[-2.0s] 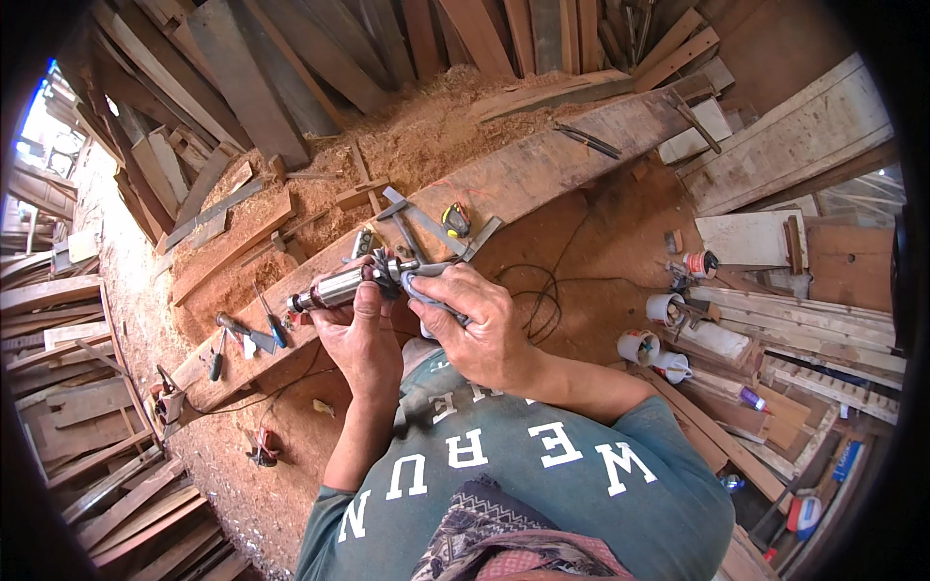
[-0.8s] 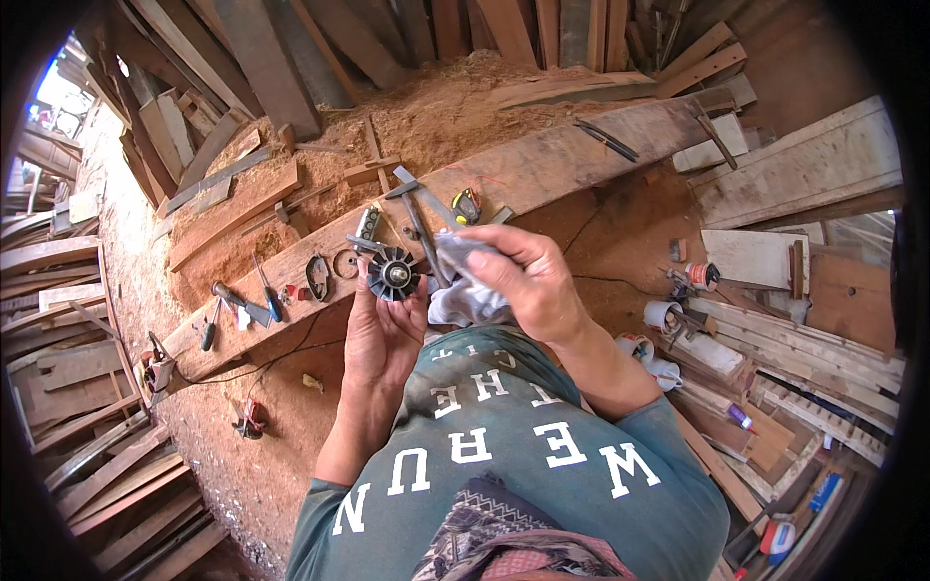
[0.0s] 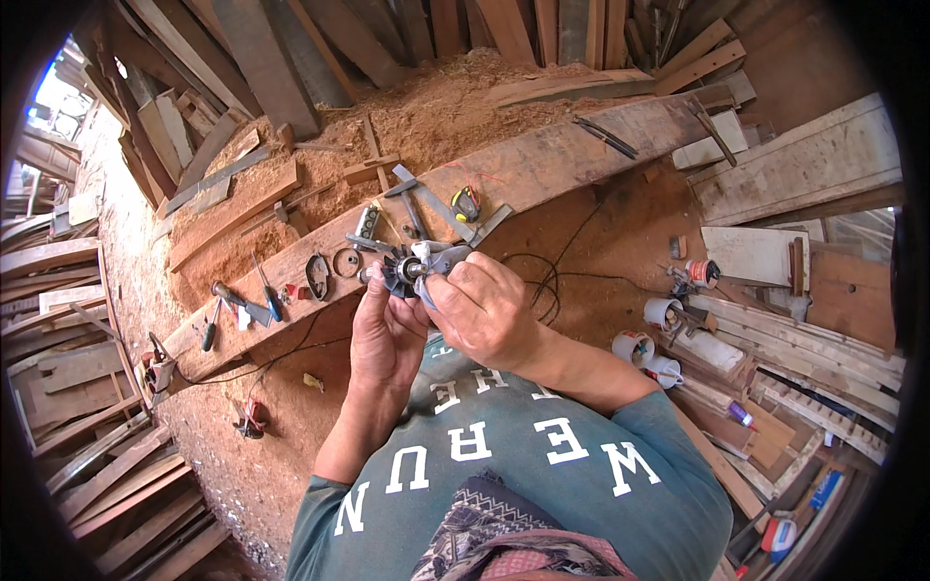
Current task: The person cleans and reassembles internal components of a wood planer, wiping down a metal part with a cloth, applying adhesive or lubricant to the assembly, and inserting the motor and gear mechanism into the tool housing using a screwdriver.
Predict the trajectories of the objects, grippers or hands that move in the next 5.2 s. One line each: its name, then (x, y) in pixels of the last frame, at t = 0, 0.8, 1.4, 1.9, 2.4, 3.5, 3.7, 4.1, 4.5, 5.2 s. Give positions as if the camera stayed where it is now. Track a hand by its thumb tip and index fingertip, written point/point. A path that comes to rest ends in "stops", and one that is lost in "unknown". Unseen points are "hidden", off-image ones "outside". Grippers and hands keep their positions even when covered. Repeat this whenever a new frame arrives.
motor armature with black fan: (403, 272) (393, 273) (376, 267) (363, 276) (371, 298) (301, 376) (264, 401) (244, 422) (235, 416) (228, 337)
blue striped cloth: (440, 270) (471, 279) (447, 293) (480, 294) (621, 172) (557, 171) stops
small blue-labelled nozzle bottle: (410, 231) (410, 231) (410, 231) (410, 231) (410, 231) (410, 231) (410, 231) (410, 231) (410, 231) (435, 229)
left hand: (368, 269)/(395, 256) (356, 260)/(394, 258) (339, 262)/(368, 250) (357, 272)/(358, 269) (341, 295)/(362, 287) (280, 380)/(311, 373) (286, 426)/(266, 414) (259, 429)/(250, 418) (246, 415)/(239, 404) (245, 342)/(240, 334)
right hand: (435, 302)/(432, 279) (464, 285)/(456, 257) (463, 316)/(449, 301) (512, 271)/(499, 266) (745, 56)/(728, 38) (309, 393)/(283, 364) (275, 415)/(257, 388) (248, 439)/(225, 402) (326, 317)/(331, 317) (428, 233)/(436, 227)

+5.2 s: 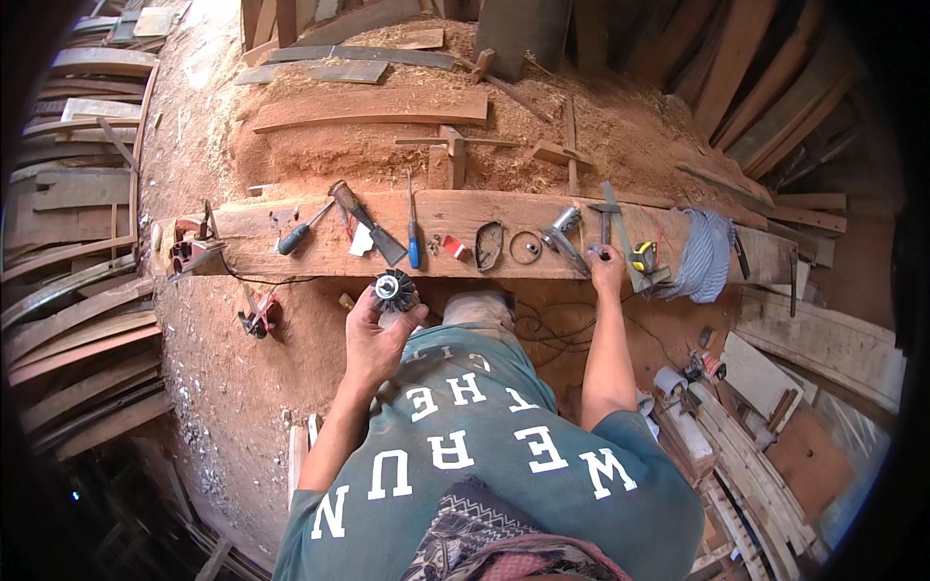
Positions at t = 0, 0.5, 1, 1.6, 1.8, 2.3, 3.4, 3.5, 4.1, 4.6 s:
motor armature with black fan: (392, 290) (322, 298) (248, 332) (222, 340) (222, 343) (224, 342) (222, 342) (225, 339) (227, 333) (220, 336)
small blue-labelled nozzle bottle: (600, 253) (488, 238) (225, 391) (213, 369) (201, 369) (183, 373) (180, 376) (177, 380) stops
left hand: (423, 310)/(411, 293) (344, 319)/(329, 295) (264, 344)/(238, 328) (239, 347)/(217, 336) (240, 351)/(218, 340) (242, 351)/(222, 339) (237, 345)/(215, 338) (240, 344)/(216, 335) (243, 340)/(214, 335) (233, 344)/(202, 340)
right hand: (589, 251)/(596, 247) (472, 244)/(485, 222) (259, 385)/(234, 375) (244, 368)/(215, 352) (234, 362)/(206, 352) (215, 379)/(195, 359) (214, 379)/(186, 366) (209, 386)/(186, 369) (207, 395)/(191, 381) (209, 398)/(196, 387)

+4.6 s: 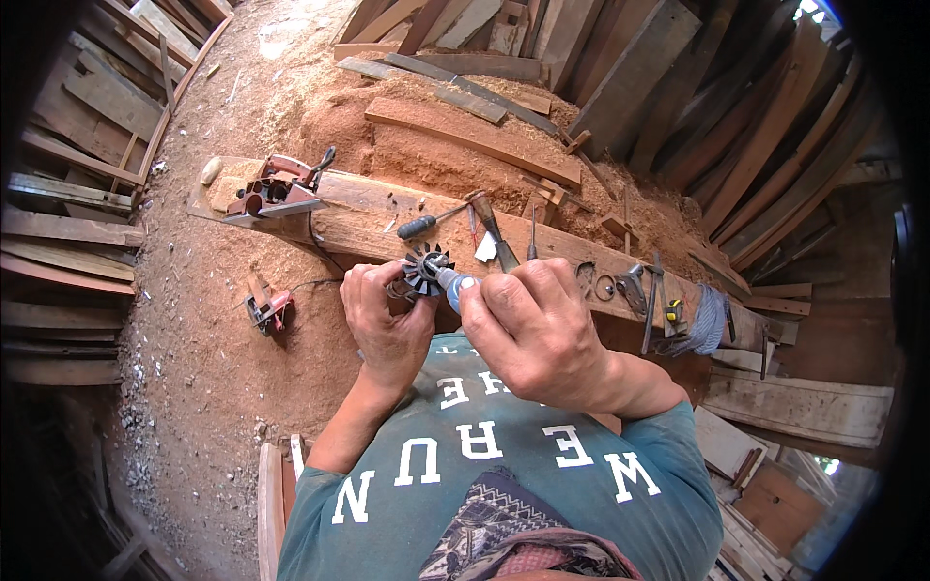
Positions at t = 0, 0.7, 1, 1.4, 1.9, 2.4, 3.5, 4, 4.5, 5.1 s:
motor armature with black fan: (424, 270) (420, 269) (417, 265) (419, 265) (418, 265) (417, 267) (420, 266) (427, 264) (397, 271) (417, 289)
small blue-labelled nozzle bottle: (458, 286) (484, 271) (458, 277) (450, 278) (468, 281) (481, 277) (482, 284) (472, 286) (609, 223) (569, 254)
left hand: (425, 287)/(404, 266) (435, 278)/(404, 267) (425, 280)/(398, 263) (423, 280)/(397, 263) (436, 277)/(402, 265) (447, 279)/(406, 267) (447, 277)/(408, 267) (446, 275)/(412, 263) (427, 280)/(405, 258) (440, 307)/(426, 275)
right hand: (482, 317)/(479, 297) (515, 291)/(503, 268) (488, 303)/(479, 274) (481, 308)/(472, 275) (496, 311)/(488, 277) (499, 308)/(493, 276) (501, 308)/(492, 281) (489, 316)/(482, 285) (592, 232)/(606, 220) (557, 256)/(566, 250)

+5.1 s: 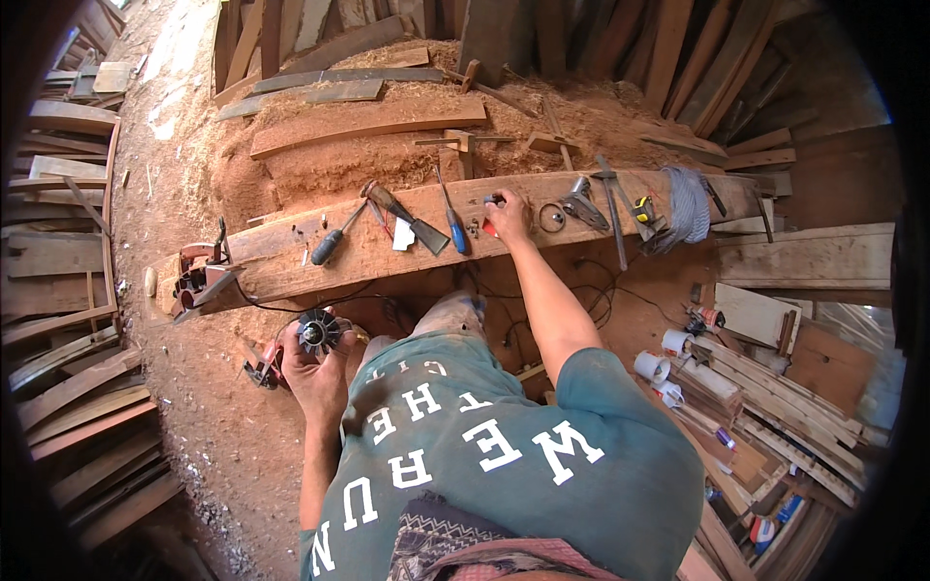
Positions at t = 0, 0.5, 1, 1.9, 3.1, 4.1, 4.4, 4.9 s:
motor armature with black fan: (318, 331) (335, 328) (352, 312) (322, 306) (526, 251) (659, 245) stops
metal planer housing with cutter drum: (583, 205) (583, 205) (583, 205) (583, 205) (583, 205) (583, 205) (558, 206) (594, 196)
left hand: (348, 337)/(322, 313) (367, 330)/(344, 305) (378, 317)/(352, 295) (353, 302)/(315, 300) (547, 267)/(536, 235) (596, 216)/(576, 223) (566, 205)/(555, 219) (588, 207)/(593, 203)
right hand: (488, 204)/(496, 194) (497, 209)/(506, 185) (386, 337)/(358, 301) (350, 349)/(323, 339) (582, 267)/(562, 244) (653, 253)/(666, 235) stops

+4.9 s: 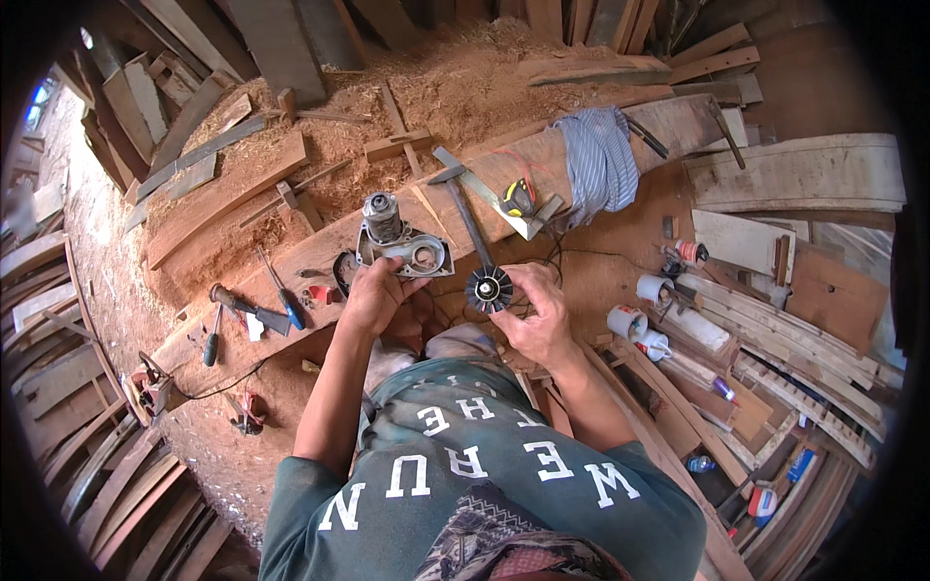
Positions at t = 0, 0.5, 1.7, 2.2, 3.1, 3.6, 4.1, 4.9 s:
motor armature with black fan: (488, 289) (445, 307) (408, 270) (376, 300) (381, 392) (352, 371) (344, 388) (282, 450)
metal planer housing with cutter drum: (397, 243) (334, 262) (249, 357) (271, 358) (261, 377) (265, 389) (253, 392) (232, 451)
left hand: (394, 258)/(409, 243) (343, 276)/(343, 253) (247, 370)/(252, 344) (252, 364)/(279, 322) (231, 390)/(267, 346) (246, 393)/(275, 363) (236, 402)/(260, 357) (228, 468)/(230, 433)
right hand: (491, 310)/(501, 276) (449, 343)/(460, 304) (399, 281)/(403, 259) (374, 316)/(370, 295) (379, 401)/(360, 384) (348, 372)/(328, 357) (353, 393)/(316, 382) (315, 288)/(318, 283)

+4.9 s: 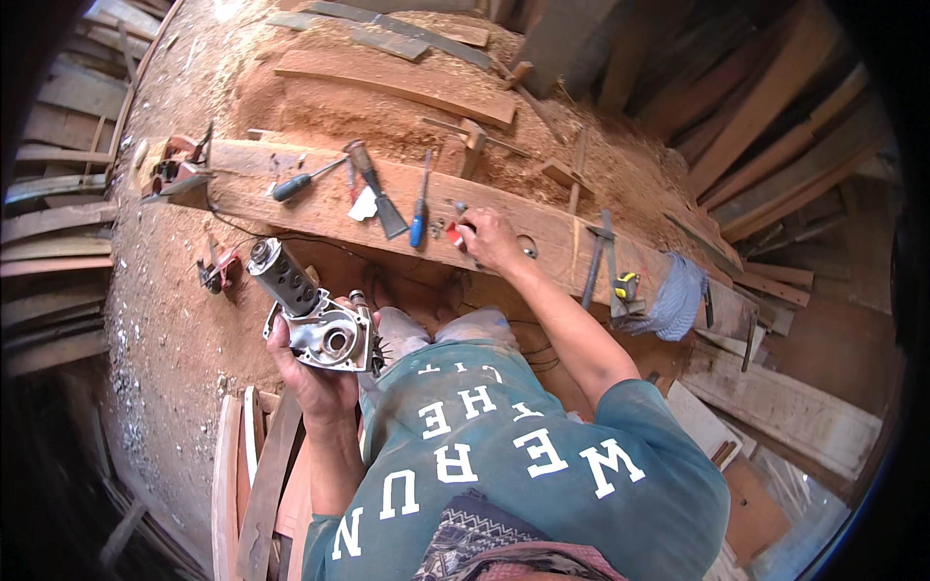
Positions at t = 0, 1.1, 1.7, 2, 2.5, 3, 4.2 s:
motor armature with black fan: (372, 346) (269, 350) (270, 364) (275, 365) (275, 366) (282, 372) (281, 370)
metal planer housing with cutter drum: (312, 308) (227, 304) (232, 303) (237, 303) (245, 302) (249, 302) (245, 310)
small red screwdriver: (352, 182) (352, 182) (350, 277) (368, 238) (383, 312) (361, 324) (347, 343)
left hand: (271, 321)/(312, 284) (200, 308)/(234, 290) (202, 300)/(236, 280) (210, 303)/(240, 281) (216, 293)/(250, 277) (218, 299)/(250, 277) (212, 300)/(251, 280)
right hand: (461, 225)/(462, 223) (281, 173)/(258, 179) (231, 308)/(224, 302) (243, 314)/(233, 307) (257, 309)/(253, 300) (249, 310)/(251, 296) (242, 313)/(238, 305)

